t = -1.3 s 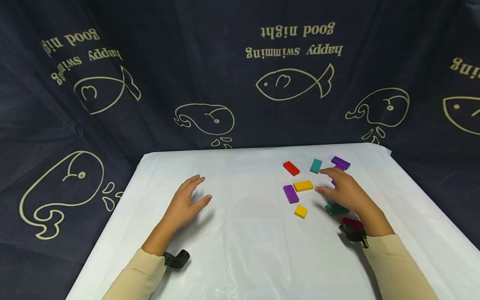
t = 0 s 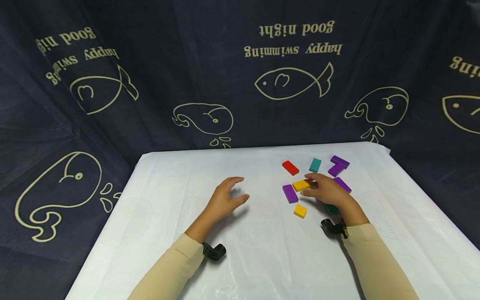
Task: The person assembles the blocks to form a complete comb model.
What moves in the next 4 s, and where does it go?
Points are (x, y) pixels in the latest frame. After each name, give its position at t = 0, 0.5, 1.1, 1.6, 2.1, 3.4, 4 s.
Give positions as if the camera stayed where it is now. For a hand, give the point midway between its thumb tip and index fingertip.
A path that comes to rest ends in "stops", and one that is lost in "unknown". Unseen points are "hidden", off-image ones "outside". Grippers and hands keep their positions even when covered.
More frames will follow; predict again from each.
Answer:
purple rectangular block: (290, 193) (290, 193) (290, 193) (290, 193) (290, 193) (284, 191) (260, 179)
left hand: (247, 188) (264, 190) (282, 191) (291, 191) (293, 193) (286, 191) (261, 179)

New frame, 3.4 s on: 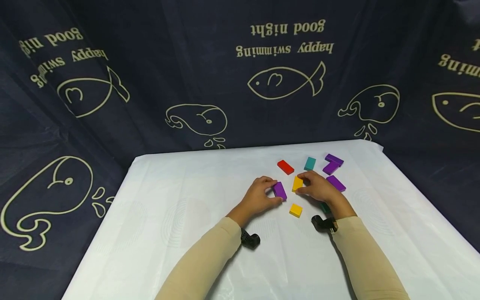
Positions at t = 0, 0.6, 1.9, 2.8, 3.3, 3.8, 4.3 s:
purple rectangular block: (279, 191) (255, 179) (248, 172) stops
long yellow block: (299, 183) (298, 184) (298, 184) (298, 186) (288, 182) (270, 182) (256, 186)
left hand: (281, 191) (256, 179) (246, 171) stops
right hand: (298, 185) (299, 185) (299, 185) (299, 186) (290, 182) (272, 183) (257, 187)

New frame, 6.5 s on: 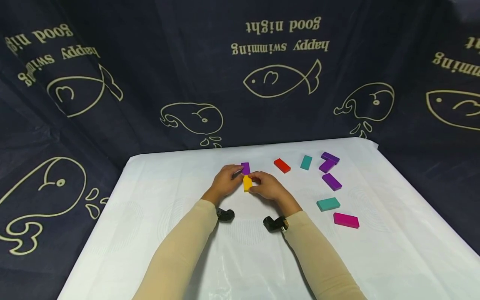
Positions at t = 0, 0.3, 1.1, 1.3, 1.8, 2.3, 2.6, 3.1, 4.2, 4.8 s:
right hand: (249, 184) (250, 184) (254, 181) (254, 182) (255, 181) (268, 181) (281, 185) (290, 174) (282, 165) (281, 167)

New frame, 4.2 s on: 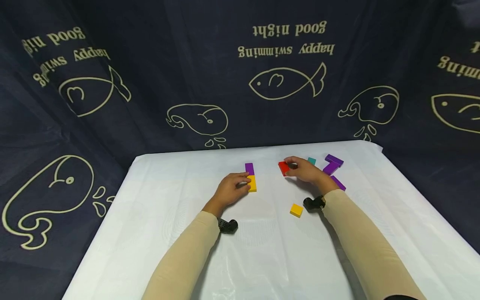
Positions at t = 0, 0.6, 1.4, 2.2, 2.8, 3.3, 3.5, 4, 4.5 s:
red rectangular block: (284, 168) (283, 169) (278, 171) (267, 182) (258, 195) (255, 199) stops
right hand: (286, 167) (285, 169) (281, 171) (268, 183) (258, 196) (257, 201) stops

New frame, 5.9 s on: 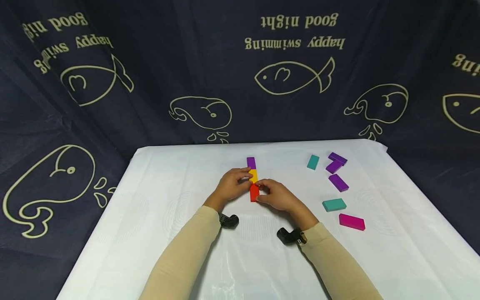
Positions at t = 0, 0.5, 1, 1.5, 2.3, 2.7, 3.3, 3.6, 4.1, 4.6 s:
small yellow square block: (295, 212) (295, 212) (295, 212) (295, 212) (295, 209) (293, 208) (278, 204) (267, 202) (262, 207) (261, 207)
left hand: (252, 180) (252, 180) (253, 181) (252, 192) stops
right hand: (257, 193) (258, 193) (273, 190) (291, 204) (296, 211) (295, 210) (280, 206) (269, 204) (264, 208) (265, 208)

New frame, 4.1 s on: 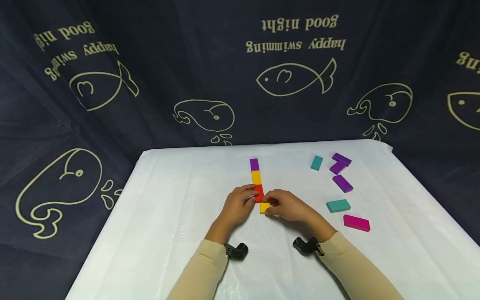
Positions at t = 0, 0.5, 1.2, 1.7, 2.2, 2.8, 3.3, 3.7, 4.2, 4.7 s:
left hand: (257, 196) (257, 196) (258, 197) (258, 197) (258, 197) (258, 196) (260, 204) (260, 208) stops
right hand: (267, 209) (268, 209) (264, 207) (264, 207) (267, 203) (295, 178) (317, 167) (319, 161) stops

